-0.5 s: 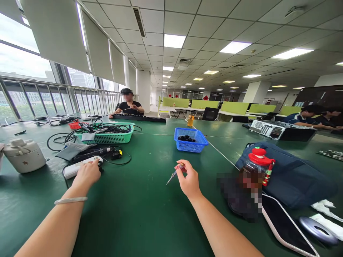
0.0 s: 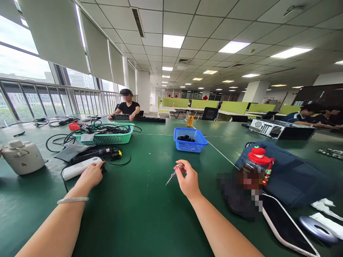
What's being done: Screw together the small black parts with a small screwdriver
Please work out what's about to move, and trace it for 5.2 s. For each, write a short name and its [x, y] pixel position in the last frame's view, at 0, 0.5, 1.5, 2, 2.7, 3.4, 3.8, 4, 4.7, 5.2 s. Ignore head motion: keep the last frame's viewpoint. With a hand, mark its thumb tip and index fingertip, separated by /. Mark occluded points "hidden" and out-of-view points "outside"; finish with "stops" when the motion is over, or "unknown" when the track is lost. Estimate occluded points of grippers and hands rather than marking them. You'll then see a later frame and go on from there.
small clear-handled screwdriver: [174, 174] [174, 174] [174, 173] [174, 173] [174, 173] [181, 170] [176, 171] [177, 172] [175, 172] [170, 178]
small black plastic housing: [102, 167] [106, 166] [108, 165] [108, 165] [107, 166] [167, 181] [167, 182] [167, 182] [166, 180] [163, 181]
left hand: [100, 168]/[102, 161] [105, 167]/[108, 161] [107, 167]/[107, 160] [106, 165]/[106, 158] [108, 167]/[107, 160] [169, 187]/[171, 179] [171, 190]/[173, 179] [171, 190]/[173, 179] [169, 186]/[172, 178] [169, 184]/[171, 184]
right hand: [177, 167]/[176, 164] [177, 167]/[176, 164] [177, 167]/[176, 163] [177, 167]/[176, 163] [178, 167]/[176, 164] [186, 164]/[186, 161] [178, 169]/[177, 167] [178, 170]/[176, 168] [173, 169]/[174, 168] [165, 178]/[165, 183]

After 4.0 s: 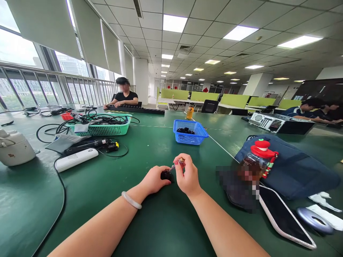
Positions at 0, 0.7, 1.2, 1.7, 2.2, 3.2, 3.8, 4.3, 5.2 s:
small clear-handled screwdriver: [176, 165] [174, 165] [169, 171] [170, 167] [172, 163] [165, 171] [168, 167] [171, 164] [173, 162]
small black plastic housing: [166, 175] [165, 173] [162, 174] [165, 170] stops
left hand: [169, 183]/[172, 171] [167, 179]/[171, 171] [167, 176]/[169, 176] [166, 178]/[171, 171] [166, 174]/[169, 172] stops
right hand: [178, 162]/[176, 161] [172, 162]/[173, 161] [164, 172]/[164, 176] [158, 184]/[158, 191] [172, 164]/[168, 163] [168, 169]/[160, 171] [170, 166]/[166, 167] [169, 163]/[170, 164] [176, 161]/[171, 158]

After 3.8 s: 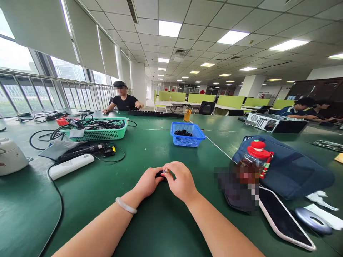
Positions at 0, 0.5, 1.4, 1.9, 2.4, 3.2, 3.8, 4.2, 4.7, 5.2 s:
small clear-handled screwdriver: [165, 171] [168, 168] [170, 165] [173, 166] [171, 169] [172, 176] [160, 180] [171, 168] [168, 173] [158, 179]
left hand: [162, 176]/[165, 175] [163, 178]/[166, 173] [163, 178]/[165, 171] [163, 178]/[165, 171] [163, 178]/[165, 172] [164, 178]/[166, 173] [157, 175]/[161, 168] stops
right hand: [168, 169]/[163, 171] [166, 167]/[167, 168] [174, 165]/[168, 161] [177, 164]/[172, 161] [175, 166]/[169, 164] [173, 177]/[167, 182] [160, 194]/[157, 199] [173, 165]/[170, 168] [167, 173]/[165, 177] [155, 193]/[153, 197]

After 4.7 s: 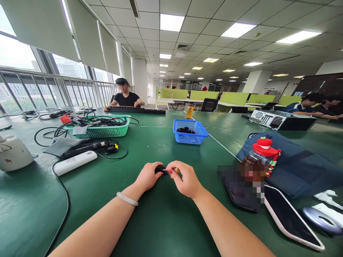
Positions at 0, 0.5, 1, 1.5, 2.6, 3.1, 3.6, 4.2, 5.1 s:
small clear-handled screwdriver: [171, 171] [161, 177] [171, 168] [181, 162] [175, 164] [175, 164] [172, 166] [176, 163] [174, 165]
small black plastic housing: [160, 169] [160, 169] [160, 169] [162, 170] [163, 173] [164, 174] [164, 173] [166, 175] [167, 174]
left hand: [162, 173]/[164, 167] [160, 172]/[163, 165] [161, 173]/[163, 160] [162, 173]/[166, 162] [165, 177]/[168, 168] [164, 176]/[168, 167] [163, 177]/[169, 167] [164, 179]/[169, 168] [166, 178]/[170, 168]
right hand: [170, 170]/[168, 174] [158, 191]/[156, 195] [171, 167]/[169, 171] [180, 158]/[178, 162] [179, 160]/[175, 155] [175, 160]/[176, 157] [176, 165]/[169, 160] [182, 160]/[176, 155] [175, 162]/[172, 158]

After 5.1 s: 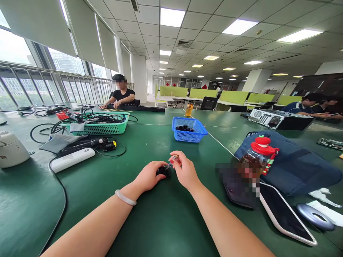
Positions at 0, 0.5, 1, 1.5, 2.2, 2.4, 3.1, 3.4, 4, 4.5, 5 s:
small clear-handled screwdriver: [172, 162] [187, 157] [183, 160] [185, 158] [184, 160] [181, 163] [180, 164] stops
small black plastic housing: [165, 171] [164, 171] [164, 171] [166, 175] [125, 165] [101, 157] [98, 160] [101, 161] [101, 160] [93, 163] [83, 167]
small flat black cover: hidden [154, 160] [150, 166] [146, 172] hidden hidden hidden hidden [76, 175] [92, 152] hidden
left hand: [164, 175]/[168, 166] [154, 162]/[156, 157] [157, 165]/[154, 168] [171, 179]/[172, 174] [130, 167]/[128, 164] [106, 158]/[102, 156] [92, 166]/[96, 155] [92, 164]/[94, 152] [101, 161]/[104, 154] [94, 153]/[94, 150] unknown
right hand: [173, 159]/[170, 155] [193, 151]/[192, 146] [187, 153]/[186, 148] [193, 151]/[193, 148] [191, 152]/[190, 149] [189, 152]/[188, 149] [186, 154]/[186, 151] stops

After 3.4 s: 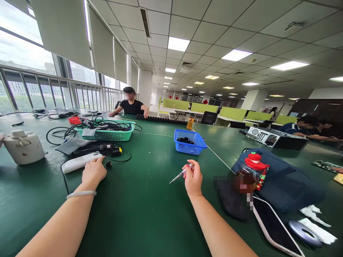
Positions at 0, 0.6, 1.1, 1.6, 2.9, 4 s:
small black plastic housing: [108, 165] [110, 164] [105, 165] [99, 168] hidden hidden
small flat black cover: hidden [86, 177] [102, 156] hidden hidden [96, 157]
left hand: [101, 167]/[104, 156] [109, 165]/[112, 159] [105, 157]/[104, 154] unknown

